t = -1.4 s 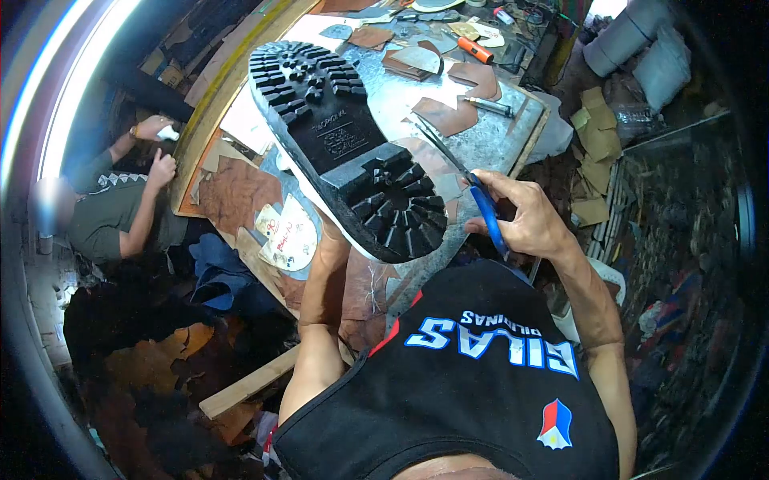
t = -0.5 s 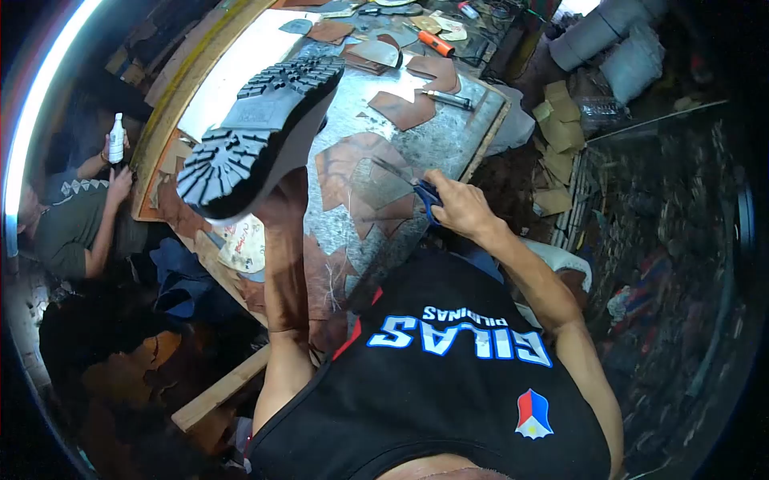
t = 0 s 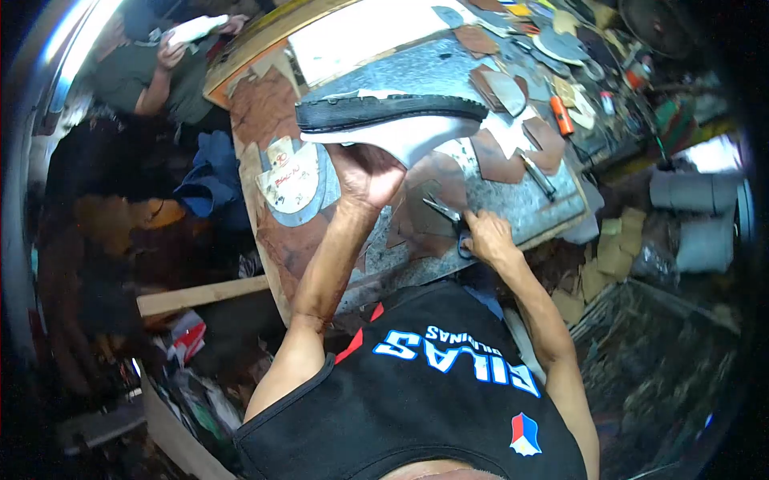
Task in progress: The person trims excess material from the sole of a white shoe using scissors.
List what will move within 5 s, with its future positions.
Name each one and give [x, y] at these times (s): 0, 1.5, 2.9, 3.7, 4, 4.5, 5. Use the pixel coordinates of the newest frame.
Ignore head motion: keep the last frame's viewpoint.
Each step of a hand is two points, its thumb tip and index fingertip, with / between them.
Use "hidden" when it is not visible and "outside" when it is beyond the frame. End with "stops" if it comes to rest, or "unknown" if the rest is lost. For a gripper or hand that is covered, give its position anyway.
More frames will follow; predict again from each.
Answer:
white clog shoe with black sole: [394, 125] [353, 140] [303, 145] stops
blue-handled scissors: [454, 221] [386, 244] stops
awl with dark handle and brass collar: [537, 175] [429, 188] [320, 171] [370, 144] [334, 154] [339, 151] [337, 194]
left hand: [318, 123]/[370, 96] [337, 159]/[359, 137] [298, 170]/[315, 135] [281, 153]/[311, 121] [285, 153]/[315, 121] [274, 155]/[311, 121] [276, 159]/[319, 123]
right hand: [468, 241]/[470, 215] [426, 196]/[415, 166] [317, 174]/[305, 132] [363, 142]/[353, 107] [329, 164]/[320, 125] [331, 156]/[322, 117] [319, 164]/[313, 123]

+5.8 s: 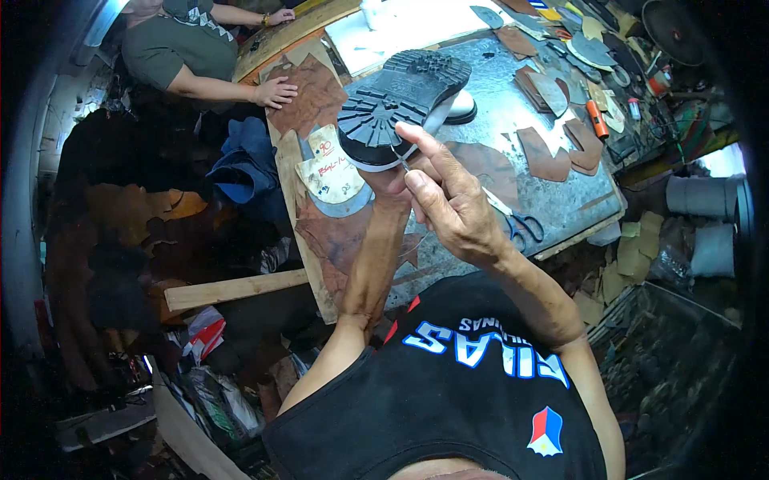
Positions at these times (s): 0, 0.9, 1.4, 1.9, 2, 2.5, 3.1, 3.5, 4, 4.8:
white clog shoe with black sole: [399, 106] [391, 106] [390, 111] [408, 109] [407, 111] [408, 112] [404, 115] [395, 124] [411, 114] [432, 125]
awl with dark handle and brass collar: [412, 178] [405, 173] [415, 162] [434, 149] [437, 147] [454, 135] [445, 150] [544, 152] [583, 156] [580, 172]
left hand: [366, 133]/[386, 112] [359, 134]/[375, 109] [347, 133]/[375, 102] [365, 117]/[398, 96] [365, 113]/[403, 94] [374, 115]/[411, 96] [369, 123]/[405, 104] [367, 126]/[389, 109] [357, 135]/[377, 102] [379, 127]/[413, 107]
right hand: [416, 178]/[406, 128] [411, 179]/[401, 130] [419, 168]/[405, 122] [455, 147]/[434, 103] [489, 127]/[473, 83] [449, 144]/[443, 102] [441, 151]/[431, 112] [466, 144]/[453, 107] [575, 163]/[577, 143] [530, 234]/[530, 209]

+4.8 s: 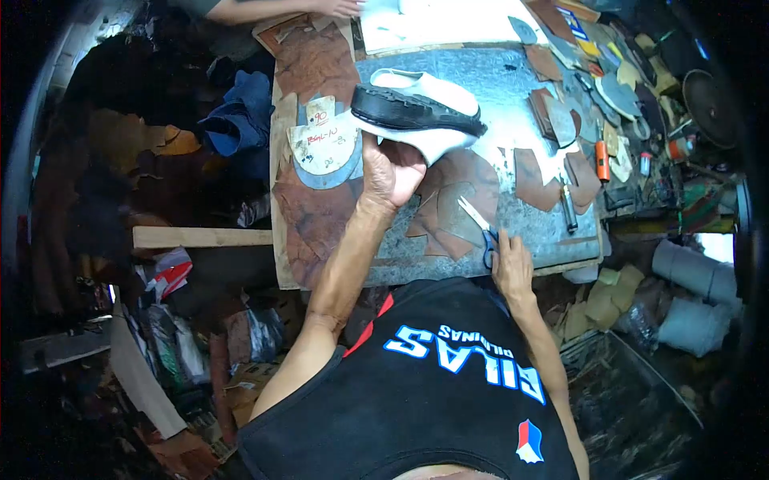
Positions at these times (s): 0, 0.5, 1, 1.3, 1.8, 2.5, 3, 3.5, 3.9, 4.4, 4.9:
white clog shoe with black sole: [418, 122] [401, 121] [396, 125] [401, 128] [418, 130] [438, 129] [435, 133] [429, 119] [432, 118] [439, 117] [441, 141]
blue-handled scissors: [487, 232] [504, 229] [475, 163] [482, 168] [498, 175] [518, 184] [515, 187] [495, 190] [496, 179] [526, 169] [492, 184]
left hand: [363, 113]/[405, 100] [367, 101]/[419, 108] [373, 118]/[415, 128] [376, 121]/[416, 138] [388, 120]/[429, 131] [410, 119]/[444, 130] [409, 121]/[440, 139] [408, 123]/[430, 122] [414, 121]/[433, 111] [422, 123]/[434, 109] [395, 109]/[445, 117]
right hand: [498, 254]/[504, 229] [500, 268]/[501, 222] [492, 205]/[500, 149] [512, 207]/[508, 154] [526, 214]/[522, 160] [542, 223]/[540, 171] [538, 230]/[541, 181] [493, 226]/[519, 189] [502, 221]/[521, 179] [516, 207]/[538, 171] [495, 215]/[517, 174]

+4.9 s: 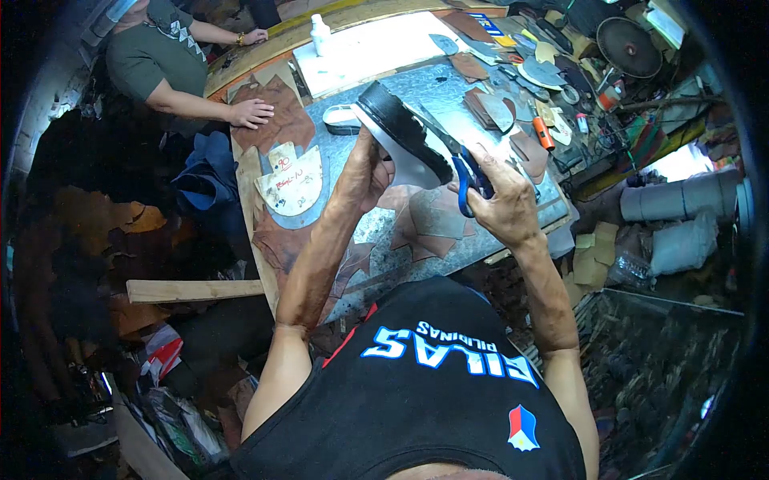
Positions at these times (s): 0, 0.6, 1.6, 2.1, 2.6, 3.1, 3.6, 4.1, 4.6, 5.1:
white clog shoe with black sole: [406, 138] [410, 142] [402, 148] [399, 162] [393, 160] [387, 159] [378, 156] [416, 184] [419, 150] [424, 137]
blue-handled scissors: [458, 156] [468, 150] [492, 156] [478, 163] [469, 160] [489, 159] [477, 193] [485, 199] stops
left hand: [365, 118]/[403, 121] [367, 116]/[412, 124] [336, 125]/[401, 125] [327, 143]/[393, 138] unknown
right hand: [468, 183]/[475, 144] [487, 180]/[488, 140] [478, 182]/[499, 151] [473, 191]/[488, 163] [469, 189]/[481, 158] [491, 188]/[500, 155] [492, 215]/[489, 204] [457, 171]/[431, 160] [451, 179]/[455, 149] [438, 107]/[423, 87]

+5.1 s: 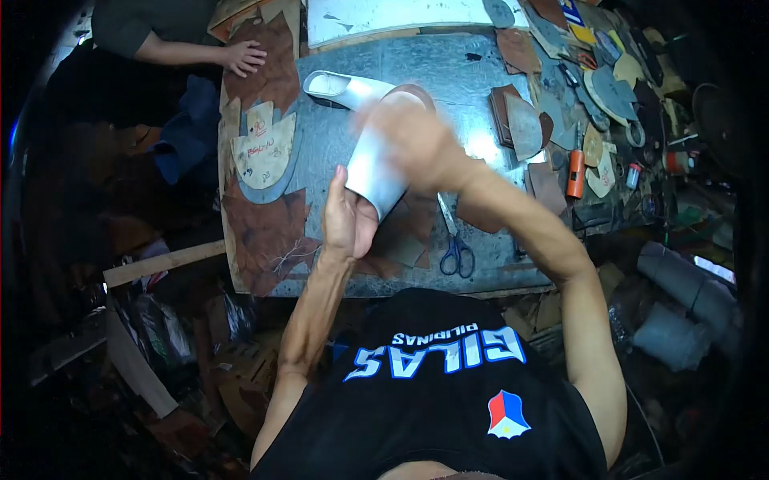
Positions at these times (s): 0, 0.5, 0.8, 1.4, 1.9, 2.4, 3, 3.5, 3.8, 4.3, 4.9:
white clog shoe with black sole: [384, 162] [384, 149] [439, 108] [437, 82] [442, 121] stops
white clog shoe with black sole: [352, 91] [352, 91] [352, 91] [342, 118] [336, 182] [338, 179] stops
left hand: [336, 165]/[367, 152] [332, 153]/[366, 140] [398, 116]/[435, 123] [326, 130]/[319, 133] [314, 202]/[317, 188] [352, 204]/[348, 203] [357, 201]/[352, 199] [355, 208]/[357, 210] [353, 203]/[355, 210] [361, 209]/[354, 198] [360, 201]/[357, 211]
right hand: [389, 149]/[369, 119] [415, 173]/[433, 135] [446, 150]/[453, 129] [452, 112]/[459, 101] [374, 216]/[376, 200] [375, 219]/[379, 205] stops

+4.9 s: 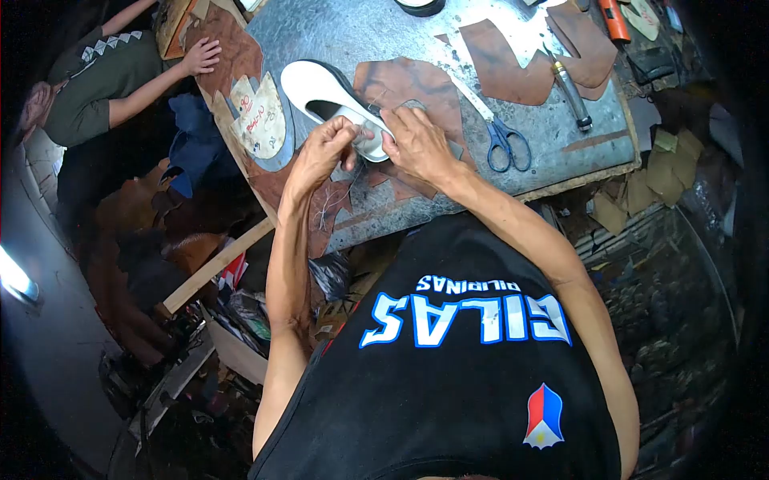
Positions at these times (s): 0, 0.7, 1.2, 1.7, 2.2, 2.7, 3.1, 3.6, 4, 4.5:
blue-handled scissors: [494, 125] [494, 125] [488, 123] [490, 133] [391, 171] [389, 163] [385, 164] [396, 173] [470, 127] [432, 113]
piece of white thread: hidden hidden hidden [340, 146] [344, 145] [341, 147] [344, 145] [341, 168] [326, 206] [313, 217]
left hand: [353, 124]/[358, 136] [289, 173]/[286, 170] [360, 135]/[356, 132] [342, 149]/[345, 147] [344, 147]/[350, 150] [342, 149]/[347, 151] [345, 148]/[350, 149] [338, 172]/[347, 176] [336, 237]/[330, 235] [365, 111]/[355, 127]
right hand: [387, 138]/[387, 115] [384, 135]/[382, 110] [495, 146]/[494, 121] [485, 167]/[490, 127] [385, 197]/[399, 195] [385, 183]/[395, 181] [386, 184]/[393, 183] [401, 200]/[404, 187] [486, 152]/[476, 120] [429, 143]/[429, 123]

